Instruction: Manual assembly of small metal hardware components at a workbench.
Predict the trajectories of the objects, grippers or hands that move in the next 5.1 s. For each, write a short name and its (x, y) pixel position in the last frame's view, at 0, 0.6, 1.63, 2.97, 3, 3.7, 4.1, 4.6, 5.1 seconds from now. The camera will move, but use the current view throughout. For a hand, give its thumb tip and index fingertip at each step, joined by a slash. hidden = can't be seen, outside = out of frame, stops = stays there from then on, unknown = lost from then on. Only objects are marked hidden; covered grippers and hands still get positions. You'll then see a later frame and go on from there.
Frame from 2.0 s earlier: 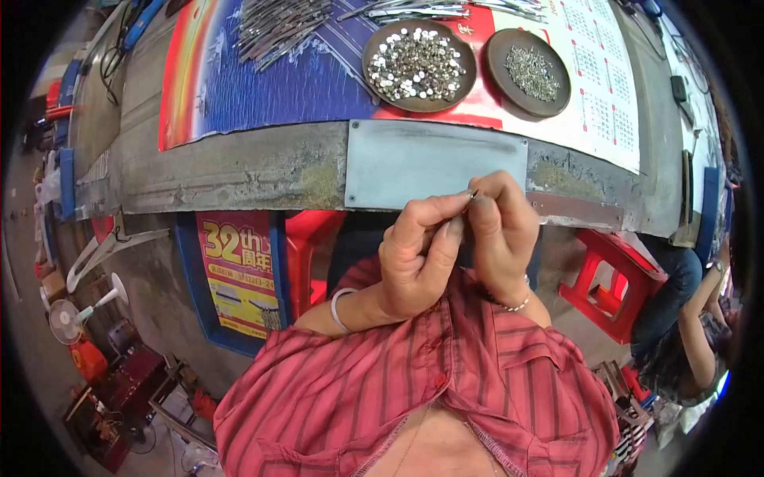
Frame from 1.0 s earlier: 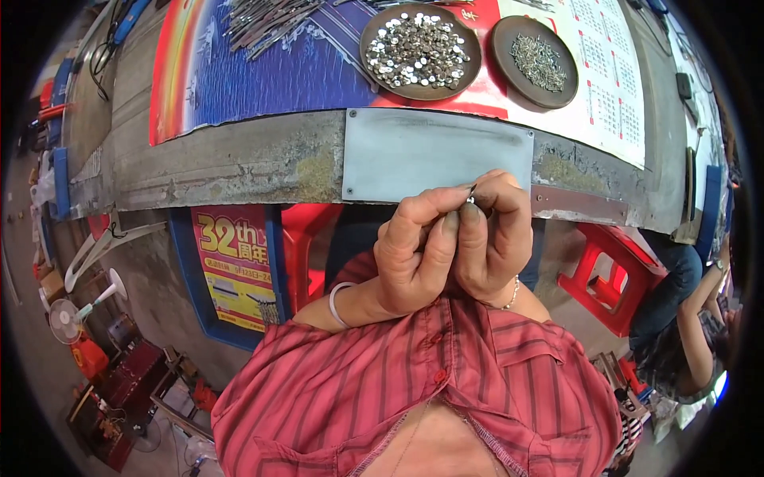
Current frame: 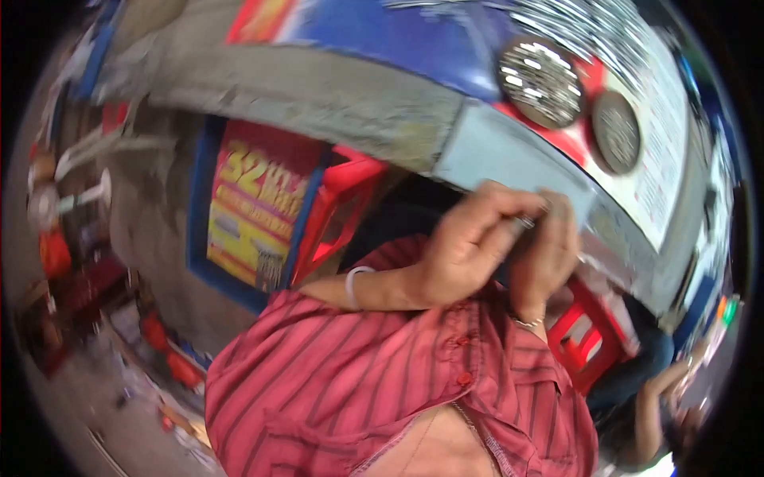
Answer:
slim metal tool with thumb nut: (525, 222) (349, 174) (263, 251) (259, 263) (261, 259) hidden hidden hidden hidden
slim steel tool handle: hidden hidden hidden hidden hidden (459, 2) (462, 25) (472, 20) (438, 110)
slim steel tool handle: hidden hidden hidden hidden hidden hidden (509, 16) (535, 30) (535, 30)
left hand: (514, 226)/(534, 203) (367, 222)/(363, 192) (260, 250)/(259, 244) (259, 261)/(257, 258) (260, 261)/(257, 257) (439, 8)/outside (446, 19)/(444, 8) (456, 33)/(469, 22) (442, 119)/(440, 87)
right hand: (541, 204)/(533, 196) (483, 194)/(452, 188) (416, 242)/(426, 229) (410, 257)/(412, 245) (411, 256)/(413, 244) (456, 267)/(470, 254) (475, 262)/(485, 250) (555, 255)/(565, 244) (624, 146)/(630, 140)

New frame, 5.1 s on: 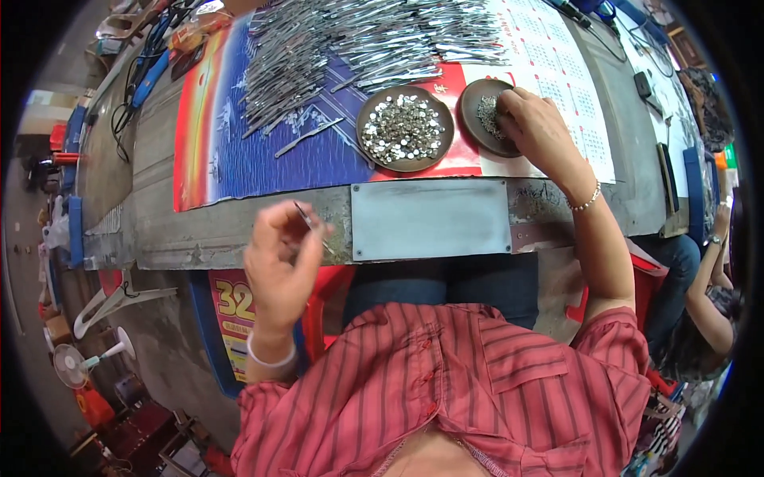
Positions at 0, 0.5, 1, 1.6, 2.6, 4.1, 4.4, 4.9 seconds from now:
slim steel tool handle: (310, 224) (393, 246) (413, 251) (449, 253) (443, 265) (391, 238) (421, 229) (449, 238)
left hand: (318, 228)/(302, 208) (397, 265)/(392, 242) (412, 262)/(412, 244) (437, 261)/(440, 247) (429, 270)/(430, 259) (389, 252)/(391, 231) (411, 248)/(419, 221) (439, 261)/(449, 228)
right hand: (504, 119)/(507, 108) (516, 104)/(526, 105) (517, 98)/(516, 98) (499, 141)/(494, 148) (444, 254)/(457, 250) (434, 218)/(430, 210) (439, 250)/(440, 243) (451, 250)/(457, 241)

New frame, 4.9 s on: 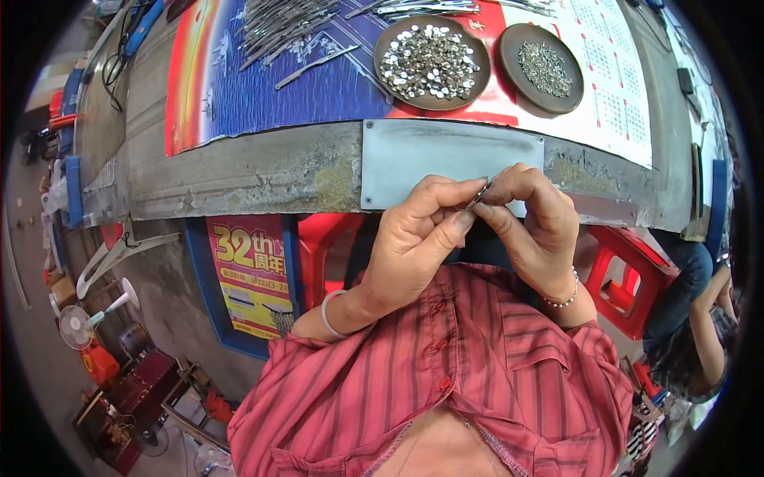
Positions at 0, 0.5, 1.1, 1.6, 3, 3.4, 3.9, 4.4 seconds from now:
slim steel tool handle: (479, 194) (484, 204) (487, 198) (497, 209) (476, 185) (513, 151) (461, 142) (502, 144)
left hand: (464, 220)/(479, 182) (472, 230)/(479, 200) (470, 230)/(476, 201) (473, 237)/(487, 208) (450, 202)/(470, 187) (494, 150)/(513, 144) (431, 147)/(460, 138) (473, 152)/(496, 141)
right hand: (479, 209)/(488, 200) (482, 217)/(491, 200) (474, 198)/(485, 203) (496, 215)/(488, 209) (570, 191)/(599, 163) (568, 193)/(567, 188) (574, 195)/(565, 191) (563, 189)/(563, 187)

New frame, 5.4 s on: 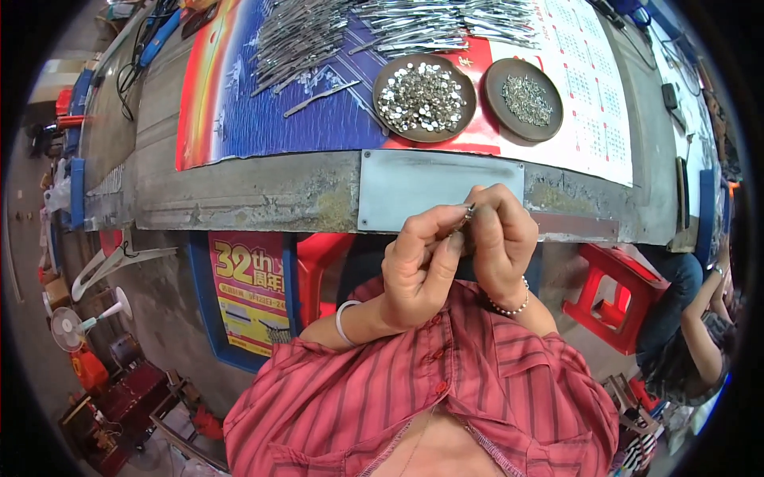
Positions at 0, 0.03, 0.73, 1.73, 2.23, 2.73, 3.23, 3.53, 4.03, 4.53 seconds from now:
slim steel tool handle: (468, 213) (466, 211) (472, 217) (453, 215) (447, 208) (444, 204) (405, 237) (300, 272) (278, 338) hidden
left hand: (453, 240)/(458, 207) (451, 238)/(455, 205) (453, 244)/(457, 212) (440, 239)/(440, 208) (442, 235)/(441, 198) (429, 237)/(436, 202) (394, 257)/(392, 231) (303, 287)/(292, 267) (274, 332)/(273, 330) (255, 328)/(254, 323)
right hand: (457, 212)/(470, 219) (453, 213)/(469, 217) (451, 221)/(470, 221) (447, 220)/(458, 216) (453, 222)/(457, 211) (443, 216)/(446, 215) (419, 229)/(424, 215) (346, 246)/(354, 238) (332, 304)/(346, 283) (357, 305)/(358, 284)

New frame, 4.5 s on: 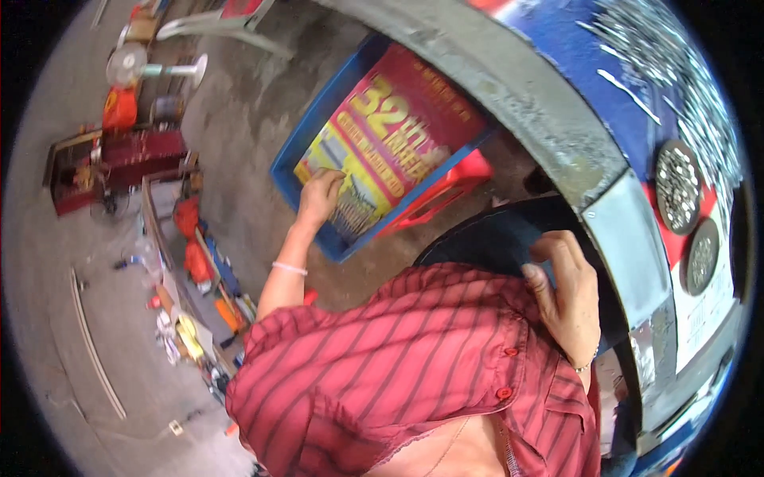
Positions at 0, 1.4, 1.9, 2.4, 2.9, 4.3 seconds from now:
slim steel tool handle: (629, 95) (620, 211) (631, 274) (635, 290) (627, 324) (627, 247)
left hand: (339, 180)/(342, 175) (614, 211)/(628, 205) (627, 277)/(639, 273) (631, 285)/(643, 286) (622, 315)/(637, 311) (619, 241)/(635, 239)
right hand: (524, 269)/(538, 253) (704, 266)/(707, 267) (712, 272)/(715, 271) (717, 272)/(717, 260) (655, 314)/(656, 299) (662, 227)/(667, 222)

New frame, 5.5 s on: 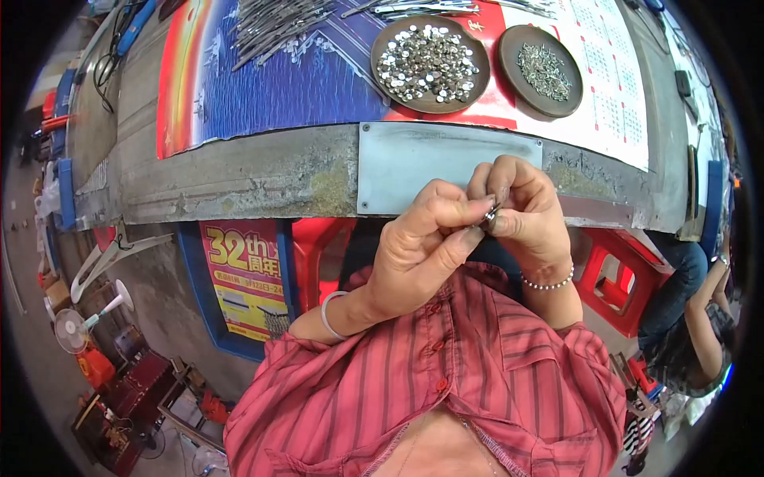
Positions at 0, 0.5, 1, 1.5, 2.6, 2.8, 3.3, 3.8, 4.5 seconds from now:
slim steel tool handle: (491, 213) (482, 201) (475, 207) (458, 201) (447, 145) (450, 143) (466, 147) (493, 188) (486, 209)
left hand: (471, 238)/(488, 212) (465, 229)/(470, 199) (463, 238)/(472, 202) (448, 236)/(445, 215) (415, 156)/(441, 141) (418, 152)/(446, 139) (437, 155)/(464, 140) (473, 222)/(485, 182) (466, 233)/(471, 208)
right hand: (486, 222)/(503, 204) (470, 204)/(480, 200) (495, 199)/(559, 158) (476, 170)/(551, 113) (565, 187)/(568, 186) (566, 188)/(569, 187) (547, 189)/(552, 189) (480, 197)/(494, 188) (478, 220)/(490, 216)

